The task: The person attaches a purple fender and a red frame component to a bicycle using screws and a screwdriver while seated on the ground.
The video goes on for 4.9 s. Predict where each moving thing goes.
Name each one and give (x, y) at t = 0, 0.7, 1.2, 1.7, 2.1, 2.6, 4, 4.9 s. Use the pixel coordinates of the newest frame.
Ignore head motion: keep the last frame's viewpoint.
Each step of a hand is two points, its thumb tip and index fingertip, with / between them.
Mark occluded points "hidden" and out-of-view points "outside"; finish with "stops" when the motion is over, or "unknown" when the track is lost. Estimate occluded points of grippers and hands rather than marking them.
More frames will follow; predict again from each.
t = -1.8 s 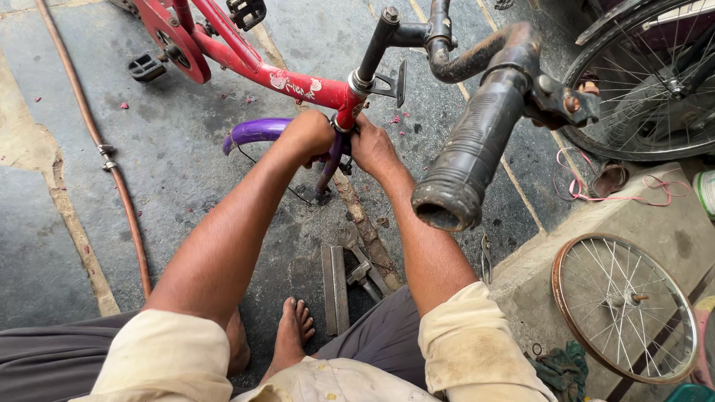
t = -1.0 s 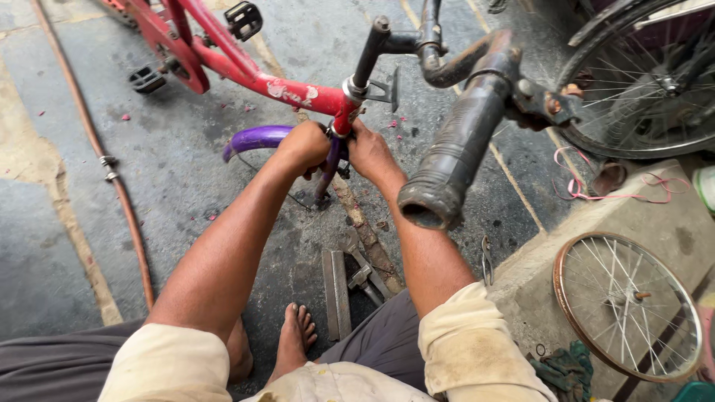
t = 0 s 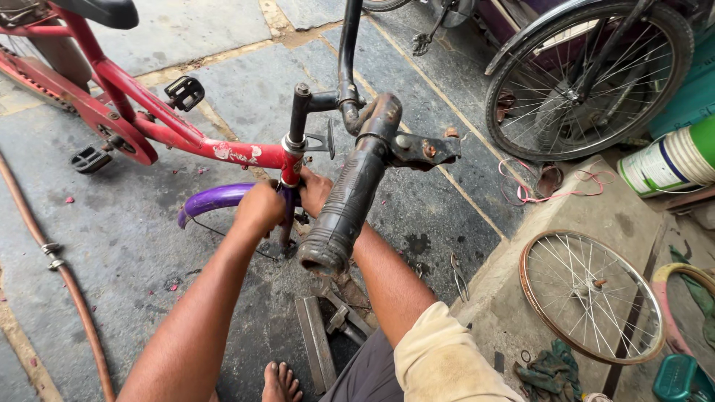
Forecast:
left hand: (280, 195)/(281, 192) (274, 198)/(282, 195) (276, 207)/(266, 180) (276, 197)/(281, 204) (278, 209)/(266, 181) (279, 195)/(283, 201) (263, 208)/(252, 180) (266, 208)/(253, 178)

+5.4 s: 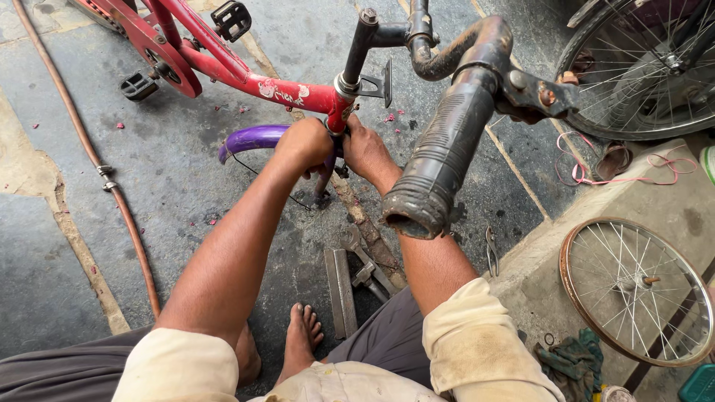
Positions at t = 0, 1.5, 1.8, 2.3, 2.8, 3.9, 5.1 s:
small steel wrench: hidden (280, 150) (276, 150) (273, 151) (267, 152) (273, 152) (295, 150)
left hand: (324, 154)/(319, 151) (287, 156)/(281, 146) (289, 136)/(295, 142) (284, 137)/(297, 146) (280, 136)/(294, 147) (284, 138)/(300, 149) (296, 159)/(298, 159)
right hand: (345, 134)/(345, 120) (345, 132)/(347, 113) (341, 140)/(352, 108) (335, 151)/(338, 119) (335, 161)/(340, 118) (303, 152)/(343, 124) (317, 153)/(349, 127)

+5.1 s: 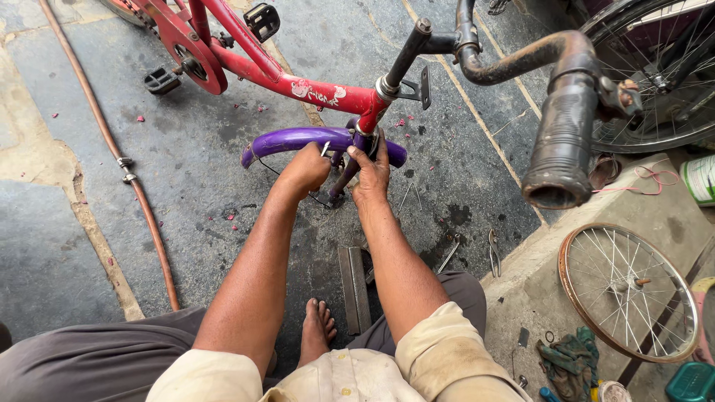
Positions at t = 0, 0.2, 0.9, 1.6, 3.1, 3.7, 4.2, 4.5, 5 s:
purple fender: (299, 137) (289, 138) (294, 136) (292, 137) (282, 137) (284, 138) (284, 137) (284, 137) (312, 131)
small steel wrench: (325, 150) (340, 146) hidden hidden (297, 128) (299, 130) (298, 131) (300, 129) (343, 194)
left hand: (327, 159)/(326, 159) (337, 145)/(337, 132) (354, 148)/(351, 126) (344, 142)/(345, 136) (346, 131)/(346, 129) (346, 135)/(346, 132) (347, 136)/(345, 133) (353, 134)/(353, 130) (339, 140)/(340, 154)

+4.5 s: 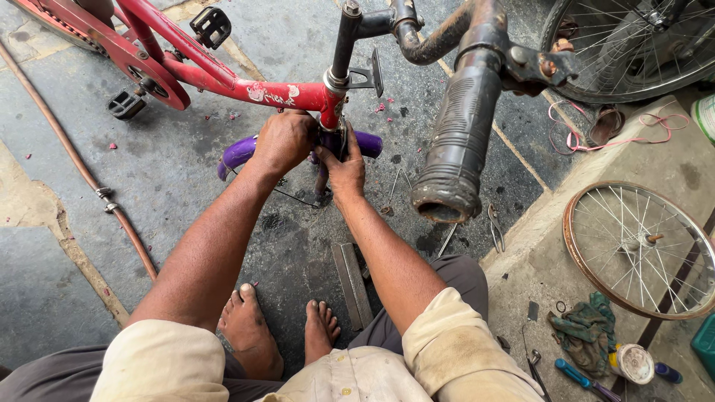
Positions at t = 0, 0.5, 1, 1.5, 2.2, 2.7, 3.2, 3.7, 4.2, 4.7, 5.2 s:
purple fender: (242, 150) (273, 138) (264, 144) (263, 145) (261, 145) (253, 146) (254, 148) (255, 151) (251, 150) (233, 155) (257, 151)
small steel wrench: (256, 140) (316, 198) (308, 187) (306, 190) (305, 189) (302, 192) (298, 199) (316, 258) (288, 176) hidden hidden
left hand: (312, 137)/(313, 132) (302, 144)/(307, 158) (279, 138)/(296, 147) (283, 138)/(298, 149) (281, 138)/(290, 150) (282, 143)/(294, 152) (286, 150)/(298, 153) (316, 240)/(323, 241) (285, 189)/(287, 182) (291, 146)/(289, 146) (309, 166)/(291, 137)
right hand: (316, 150)/(344, 122) (312, 153)/(341, 122) (316, 167)/(339, 121) (302, 150)/(321, 120) (340, 162)/(326, 122) (321, 160)/(311, 125) (322, 155)/(308, 123) (322, 158)/(306, 124) (324, 153)/(308, 123) (322, 149)/(313, 125) (326, 149)/(315, 124)

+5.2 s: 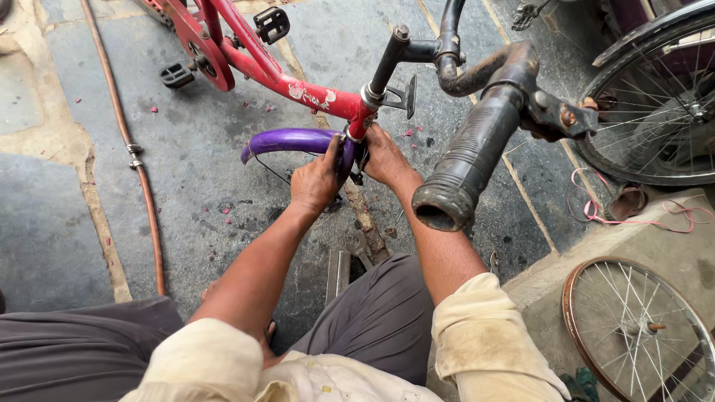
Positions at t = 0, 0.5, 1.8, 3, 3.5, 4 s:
purple fender: (297, 140) (277, 137) (296, 139) (287, 136) (297, 135) (291, 133)
left hand: (342, 165)/(332, 134) (339, 154)/(337, 158) (339, 166)/(334, 134) (340, 148)/(342, 148) (341, 161)/(333, 128) (346, 146)/(342, 136)

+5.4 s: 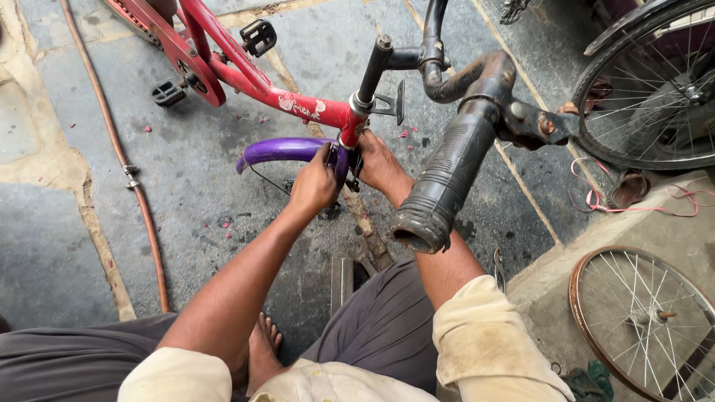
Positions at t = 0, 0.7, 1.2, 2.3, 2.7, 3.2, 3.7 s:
left hand: (335, 163)/(327, 143) (341, 163)/(337, 154) (342, 169)/(333, 142) (340, 176)/(333, 146) (337, 164)/(332, 138) (337, 167)/(330, 143) (337, 163)/(336, 174)

